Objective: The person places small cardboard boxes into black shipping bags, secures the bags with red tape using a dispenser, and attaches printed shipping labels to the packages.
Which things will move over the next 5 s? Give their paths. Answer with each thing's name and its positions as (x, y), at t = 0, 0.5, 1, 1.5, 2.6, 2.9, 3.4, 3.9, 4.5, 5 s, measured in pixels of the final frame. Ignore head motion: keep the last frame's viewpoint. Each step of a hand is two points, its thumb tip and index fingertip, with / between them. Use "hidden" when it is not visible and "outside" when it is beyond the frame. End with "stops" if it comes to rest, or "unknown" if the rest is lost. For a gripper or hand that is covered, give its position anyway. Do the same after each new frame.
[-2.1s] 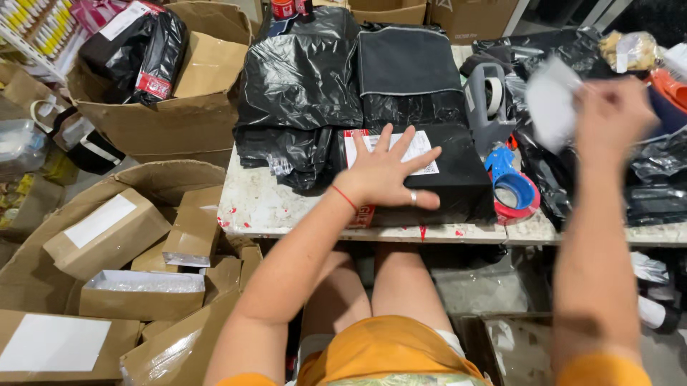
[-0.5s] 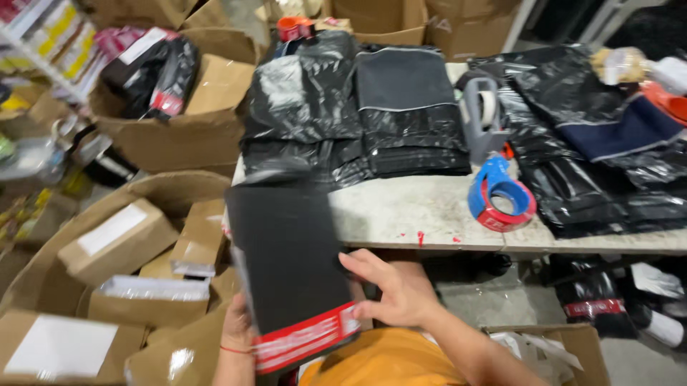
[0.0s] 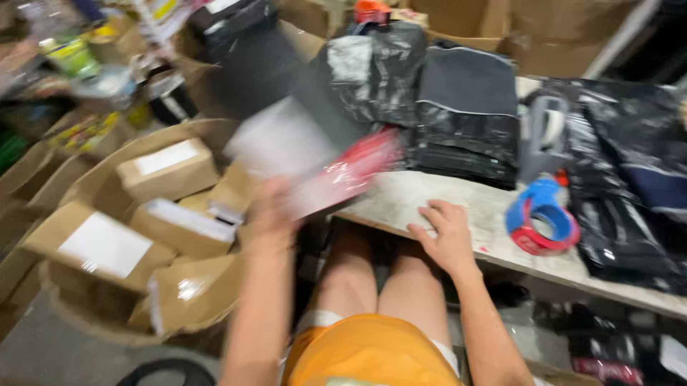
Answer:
small cardboard box with bubble wrap inside: (169, 169) (169, 169) (174, 179) (171, 163) (415, 194) (412, 195) (432, 218) (488, 184) (524, 174) (512, 171)
white printed shipping label: (165, 158) (165, 158) (170, 166) (177, 151) (439, 221) (440, 238) (275, 176) (311, 193) (310, 211) (312, 199)
left hand: (318, 232)/(311, 217) (475, 273)/(491, 268) (142, 178)/(118, 182) (140, 151)/(134, 154) (430, 229)/(420, 197) (425, 242)/(426, 236) (264, 181)/(249, 168) (293, 173)/(293, 160) (325, 176)/(326, 165) (343, 173)/(355, 170)
right hand: (413, 231)/(421, 214) (427, 226)/(434, 213) (419, 201)/(426, 199) (420, 202)/(426, 199) (471, 236)/(490, 180) (462, 247)/(488, 182) (500, 211)/(483, 198) (543, 208)/(512, 182) (550, 212)/(516, 188) (555, 218)/(520, 183)

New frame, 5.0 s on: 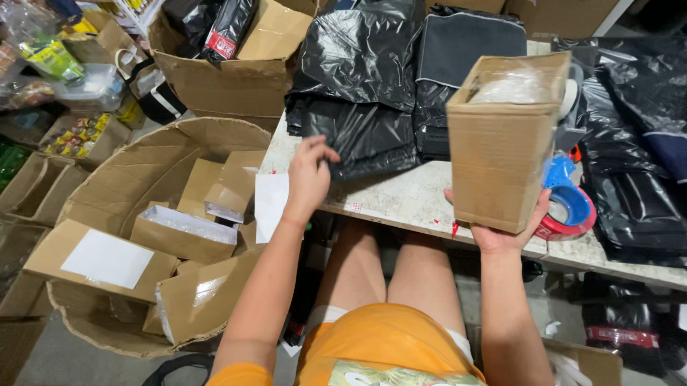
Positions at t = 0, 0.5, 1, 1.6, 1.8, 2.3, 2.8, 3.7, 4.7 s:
small cardboard box with bubble wrap inside: (505, 142) (417, 120) (405, 121) (396, 133) (397, 210) (392, 177) (393, 174) (429, 169) (403, 190)
black plastic shipping bag: (362, 137) (341, 163) (340, 164) (341, 176) (351, 129) (325, 119) (317, 121) (342, 139) (317, 120)
left hand: (319, 164)/(332, 160) (322, 217)/(335, 199) (320, 220)/(337, 196) (317, 195)/(324, 170) (324, 173)/(317, 150) (310, 185)/(326, 150) (320, 193)/(315, 147) (383, 231)/(401, 206) (375, 128)/(392, 107)
right hand: (551, 195)/(513, 156) (472, 162)/(443, 140) (469, 162)/(442, 141) (464, 169)/(441, 153) (466, 182)/(438, 179) (459, 160)/(432, 162) (455, 177)/(440, 171) (463, 205)/(491, 184) (402, 240)/(449, 201)

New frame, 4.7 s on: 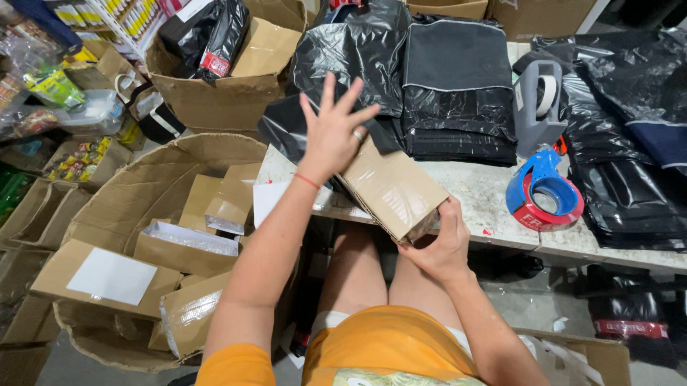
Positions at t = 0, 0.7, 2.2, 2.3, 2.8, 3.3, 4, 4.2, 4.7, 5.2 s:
small cardboard box with bubble wrap inside: (392, 188) (420, 199) (441, 208) (464, 213) hidden hidden hidden hidden hidden hidden
black plastic shipping bag: (306, 129) (356, 109) (419, 124) (433, 141) (447, 142) (438, 160) (425, 168) (424, 173) (414, 157) (411, 152)
left hand: (362, 132)/(376, 111) (354, 152)/(370, 132) (380, 208)/(375, 196) (391, 221)/(385, 207) (396, 246)/(392, 235) (391, 268)/(384, 268) (354, 160)/(355, 169) (342, 160)/(344, 179) (342, 133)/(337, 147) (389, 240)/(362, 210)
right hand: (396, 236)/(436, 194) (414, 236)/(458, 199) (474, 205)/(458, 196) (465, 205)/(482, 184) (485, 196)/(464, 179) (464, 176)/(446, 159) (456, 181)/(442, 167) (457, 182)/(443, 169) (455, 159)/(446, 148) (480, 210)/(493, 203)

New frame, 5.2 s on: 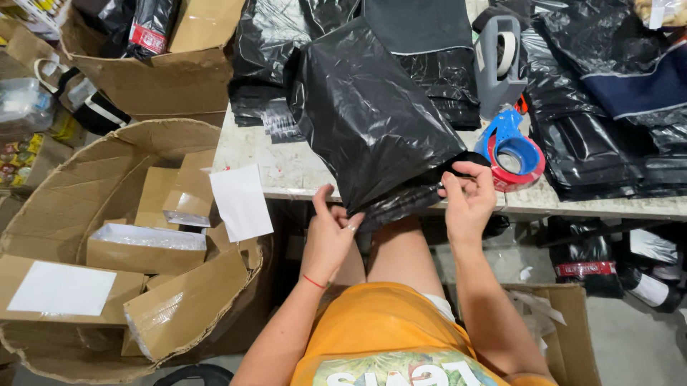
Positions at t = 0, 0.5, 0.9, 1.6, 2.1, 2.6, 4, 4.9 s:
black plastic shipping bag: (372, 120) (367, 130) (371, 130) (366, 117) (351, 127) (335, 127) (332, 104) (358, 94)
left hand: (359, 216)/(328, 188) (338, 233)/(336, 237) (330, 189)/(360, 174) (336, 202)/(368, 180) (313, 201)/(328, 177) (316, 200)/(305, 199) (290, 133)/(292, 139) (316, 130)/(320, 125)
right hand: (447, 173)/(459, 165) (469, 166)/(475, 166) (478, 167)/(478, 163) (605, 254)/(603, 250) (439, 211)/(440, 191) (421, 177)/(421, 175) (375, 161)/(382, 140) (341, 175)/(334, 152)

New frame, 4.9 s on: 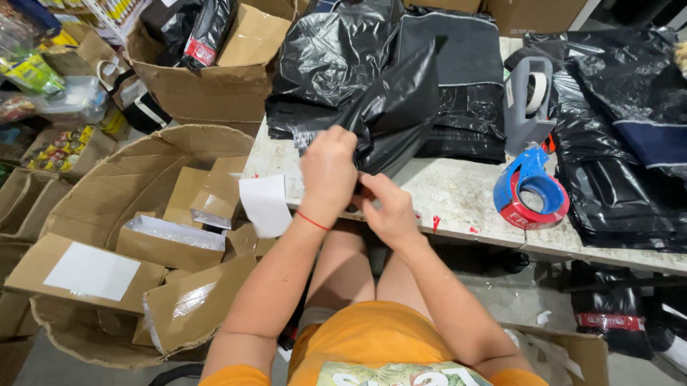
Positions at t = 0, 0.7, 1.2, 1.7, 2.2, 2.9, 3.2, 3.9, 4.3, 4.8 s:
black plastic shipping bag: (389, 123) (381, 138) (377, 138) (360, 143) (324, 164) (319, 137) (323, 140) (324, 139) (331, 137) (288, 124)
blue dispenser with red tape: (530, 193) (530, 193) (530, 193) (508, 192) (359, 177) (254, 173) (387, 221) (342, 190) (358, 178) (313, 155)
left hand: (346, 151)/(351, 147) (339, 183)/(360, 152) (366, 202)/(360, 167) (363, 191)/(364, 174) (362, 191)/(361, 181) (365, 184)/(361, 177) (370, 183)/(360, 173) (317, 136)/(311, 114) (291, 134)/(314, 147) (336, 179)/(301, 120)
right hand: (363, 196)/(360, 174) (444, 88)/(449, 94) (438, 103)/(438, 107) (498, 225)/(516, 187) (500, 113)/(485, 94) (388, 145)/(389, 113) (446, 239)/(449, 196) (390, 197)/(395, 164) (400, 191)/(408, 156) (354, 139)/(355, 110)

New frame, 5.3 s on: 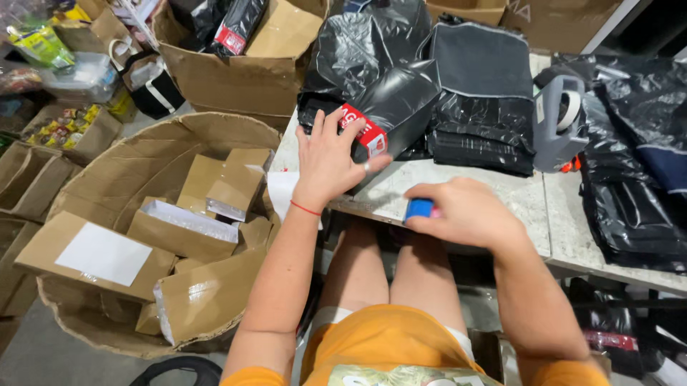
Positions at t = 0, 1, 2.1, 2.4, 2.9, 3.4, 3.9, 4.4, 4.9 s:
white printed shipping label: (282, 193) (287, 200) (389, 200) (389, 198) (401, 212) (391, 200) (432, 205) (424, 234) (416, 188)
black plastic shipping bag: (384, 116) (458, 152) stops
blue dispenser with red tape: (421, 209) (580, 211) stops
left hand: (379, 157)/(363, 121) (285, 188)/(238, 177) (374, 217)/(350, 172) (407, 258)/(405, 235) (410, 261)/(415, 249) (413, 265)/(419, 248) (405, 253)/(407, 244) (387, 236)/(394, 233) (343, 204)/(345, 202)
right hand: (415, 224)/(413, 201) (512, 199)/(521, 191) (413, 256)/(418, 237) (420, 259)/(428, 242) (425, 256)/(428, 244) (424, 253)/(426, 240) (417, 257)/(431, 245) (421, 253)/(426, 240) (486, 178)/(488, 185)

